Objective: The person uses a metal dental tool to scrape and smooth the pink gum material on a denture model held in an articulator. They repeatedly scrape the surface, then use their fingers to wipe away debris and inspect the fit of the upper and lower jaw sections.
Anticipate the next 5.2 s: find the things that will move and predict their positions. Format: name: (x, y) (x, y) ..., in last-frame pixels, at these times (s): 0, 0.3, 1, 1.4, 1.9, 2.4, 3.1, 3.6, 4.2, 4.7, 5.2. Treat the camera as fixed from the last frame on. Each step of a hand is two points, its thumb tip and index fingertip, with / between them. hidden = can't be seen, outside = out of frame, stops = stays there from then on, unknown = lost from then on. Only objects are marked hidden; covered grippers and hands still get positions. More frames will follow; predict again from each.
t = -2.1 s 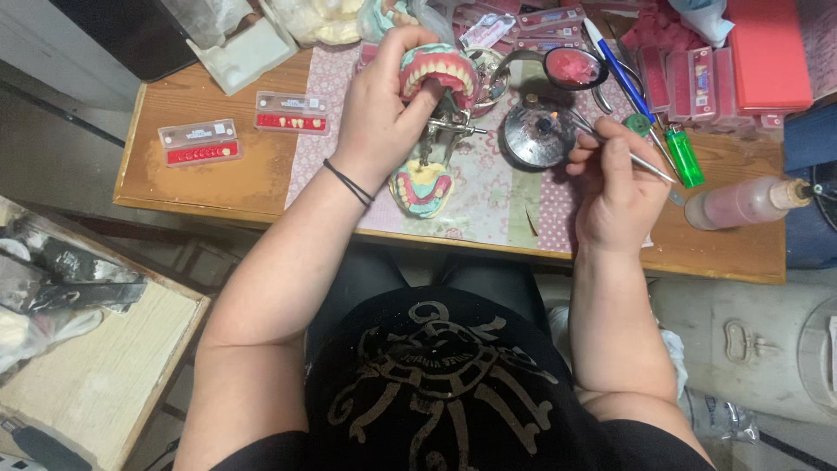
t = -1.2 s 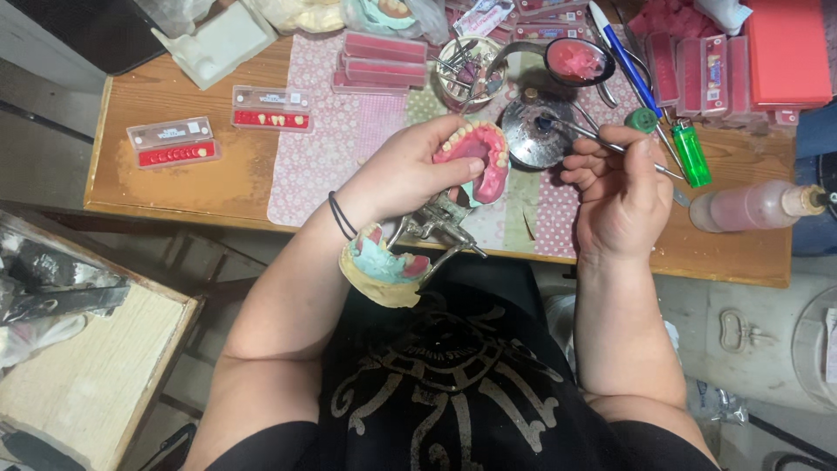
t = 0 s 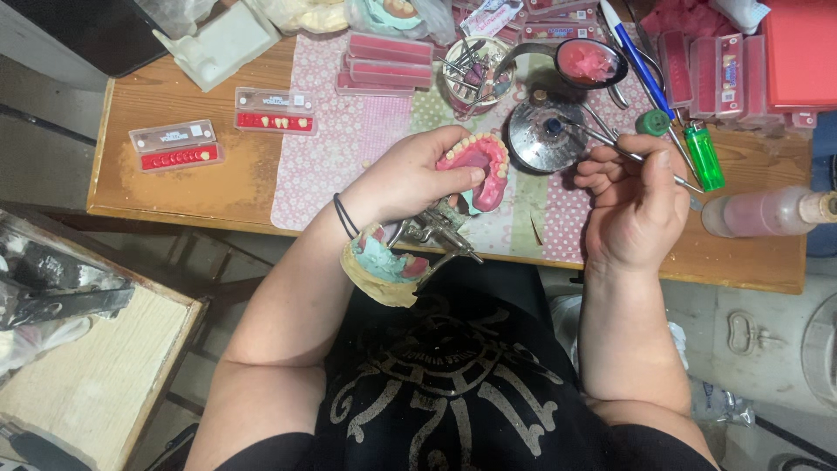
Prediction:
metal dental wax tool: (633, 156) (632, 156) (587, 212) (563, 205) (563, 205) (562, 209) (562, 216) (572, 210) (670, 117) (636, 159) (566, 208)
right hand: (667, 155)/(627, 143) (660, 152)/(626, 144) (602, 209)/(575, 193) (583, 217)/(557, 200) (582, 211)/(556, 200) (581, 207)/(554, 200) (577, 223)/(556, 213) (589, 217)/(572, 208) (692, 102)/(664, 103) (674, 155)/(642, 153) (577, 219)/(556, 210)

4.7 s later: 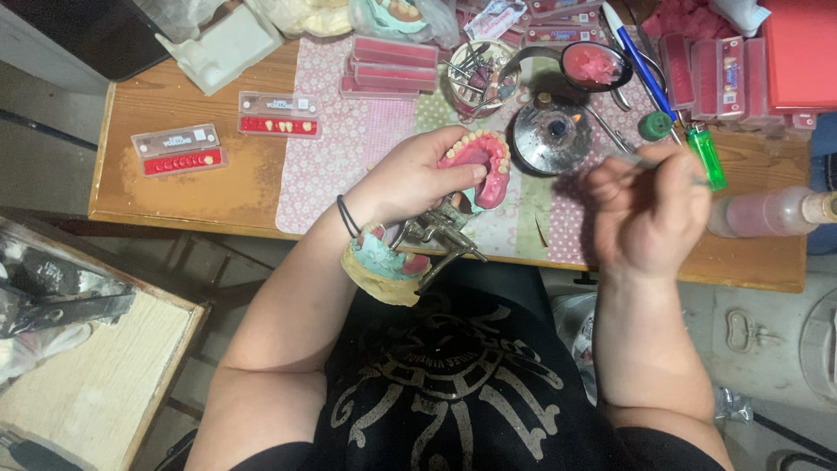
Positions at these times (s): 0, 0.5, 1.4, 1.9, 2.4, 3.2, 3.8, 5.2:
metal dental wax tool: (643, 162) (573, 212) (591, 209) (673, 123) (602, 204) (578, 218) (584, 210) (662, 169)
right hand: (682, 159)/(649, 156) (585, 222)/(564, 213) (602, 212)/(578, 209) (698, 112)/(668, 107) (621, 206)/(592, 194) (590, 227)/(570, 219) (605, 219)/(581, 212) (651, 216)/(665, 173)

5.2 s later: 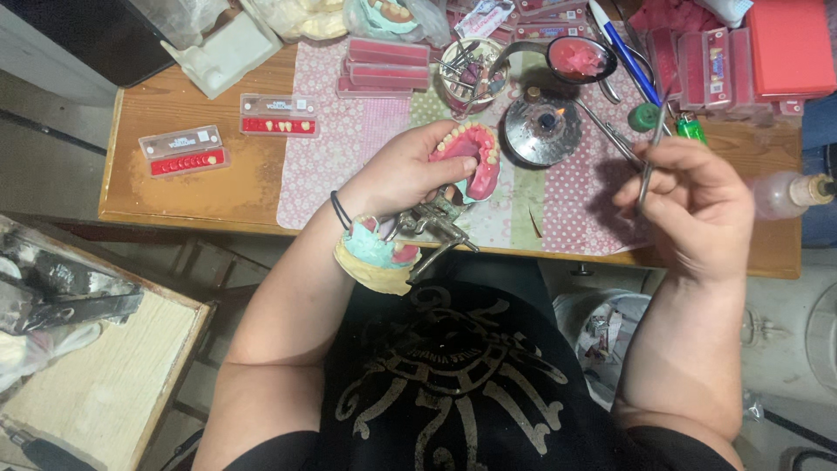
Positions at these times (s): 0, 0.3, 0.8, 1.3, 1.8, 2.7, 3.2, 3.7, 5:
articulator with denture models: (421, 209) (400, 197) (349, 196) (356, 198) (358, 200) (352, 195) (311, 187) (267, 171) (392, 167)
metal dental wax tool: (651, 154) (615, 172) hidden hidden hidden (615, 173) stops
left hand: (475, 163)/(476, 156) (447, 138)/(455, 130) (384, 135)/(385, 121) (392, 139)/(394, 123) (394, 142)/(397, 122) (384, 136)/(386, 120) (330, 121)/(329, 100) (255, 102)/(243, 83) (373, 115)/(358, 87)
right hand: (642, 201)/(655, 158) (623, 180)/(614, 173) (565, 165)/(580, 141) (570, 154)/(584, 164) (557, 159)/(574, 153) (622, 74)/(653, 81) (653, 52)/(641, 40) (362, 174)/(343, 157) (398, 97)/(389, 87)

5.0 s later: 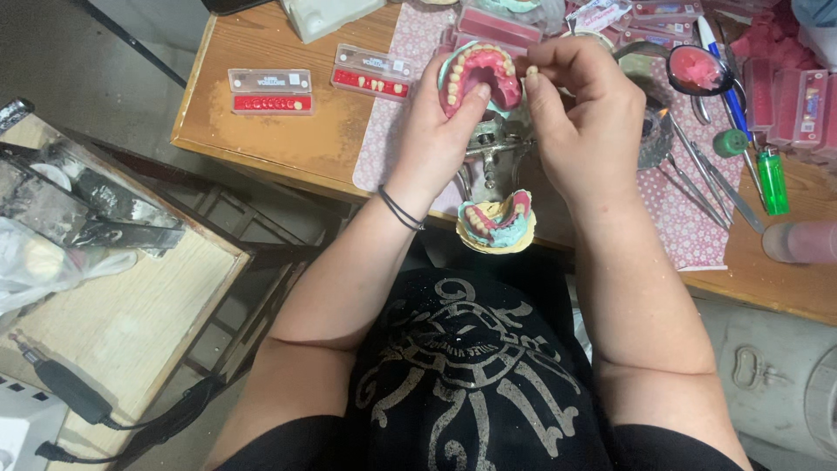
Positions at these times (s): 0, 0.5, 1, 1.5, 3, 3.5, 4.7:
articulator with denture models: (489, 147) (495, 146) (496, 146) (495, 145) (499, 145) (496, 147) (542, 181)
left hand: (488, 90)/(474, 59) (491, 89)/(473, 60) (492, 90)/(474, 60) (495, 89)/(478, 60) (496, 90)/(482, 61) (494, 94)/(475, 59) (521, 162)/(547, 109)
right hand: (535, 74)/(531, 62) (524, 78)/(528, 61) (548, 70)/(541, 59) (532, 85)/(530, 83) (544, 86)/(539, 95) (544, 230)/(567, 124) (523, 255)/(596, 141)

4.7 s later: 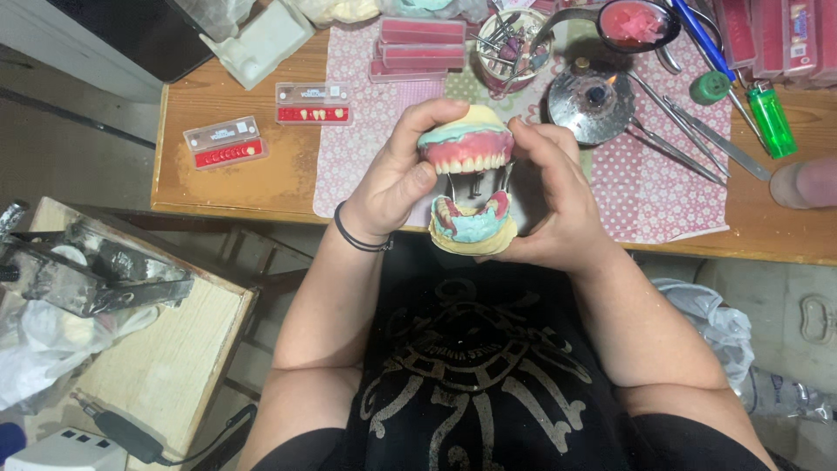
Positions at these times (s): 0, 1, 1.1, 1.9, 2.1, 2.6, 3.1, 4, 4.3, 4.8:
articulator with denture models: (469, 181) (476, 184) (473, 182) (469, 177) (468, 177) (466, 177) (466, 177) (467, 179) (466, 175) (439, 159)
left hand: (432, 170)/(456, 107) (486, 228)/(475, 131) (483, 222)/(471, 131) (479, 218)/(459, 125) (480, 219)/(459, 125) (484, 225)/(463, 125) (483, 225)/(462, 126) (490, 241)/(463, 124) (437, 263)/(454, 99) (439, 113)/(421, 77)
right hand: (475, 256)/(519, 127) (480, 242)/(519, 140) (478, 232)/(519, 140) (477, 228)/(507, 159) (478, 229)/(505, 161) (469, 229)/(502, 161) (468, 228)/(501, 160) (474, 225)/(511, 157) (482, 226)/(504, 180) (476, 179)/(495, 150)

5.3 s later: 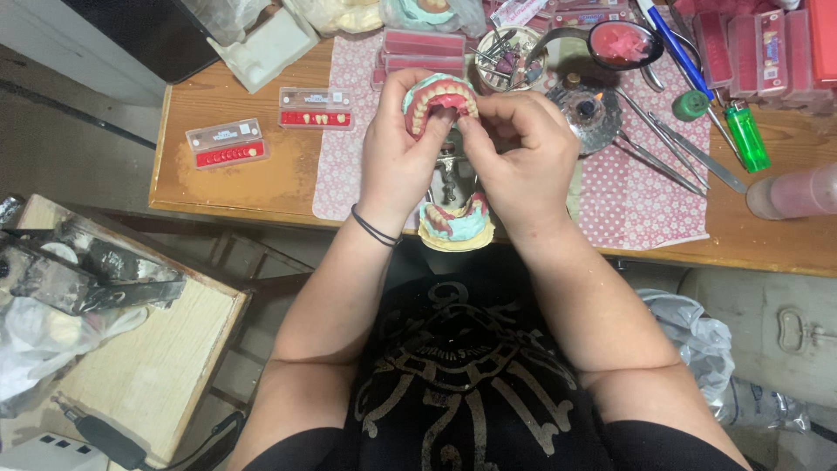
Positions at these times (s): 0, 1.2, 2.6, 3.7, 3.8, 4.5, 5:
articulator with denture models: (449, 162) (457, 162) (470, 187) (466, 188) stops
metal dental wax tool: (660, 165) (660, 163) (725, 92) (613, 163) (609, 168) (724, 95) (706, 90)
left hand: (449, 114)/(431, 86) (457, 118)/(440, 97) (515, 144)/(517, 132) (512, 145)/(517, 124) (512, 144)/(517, 122) (513, 143)/(523, 123) (512, 147)/(520, 129)
right hand: (468, 116)/(474, 109) (642, 165)/(660, 167) (731, 77)/(717, 83) (635, 161)/(620, 157) (619, 172)/(609, 163) (735, 85)/(715, 81) (722, 85)/(707, 80)

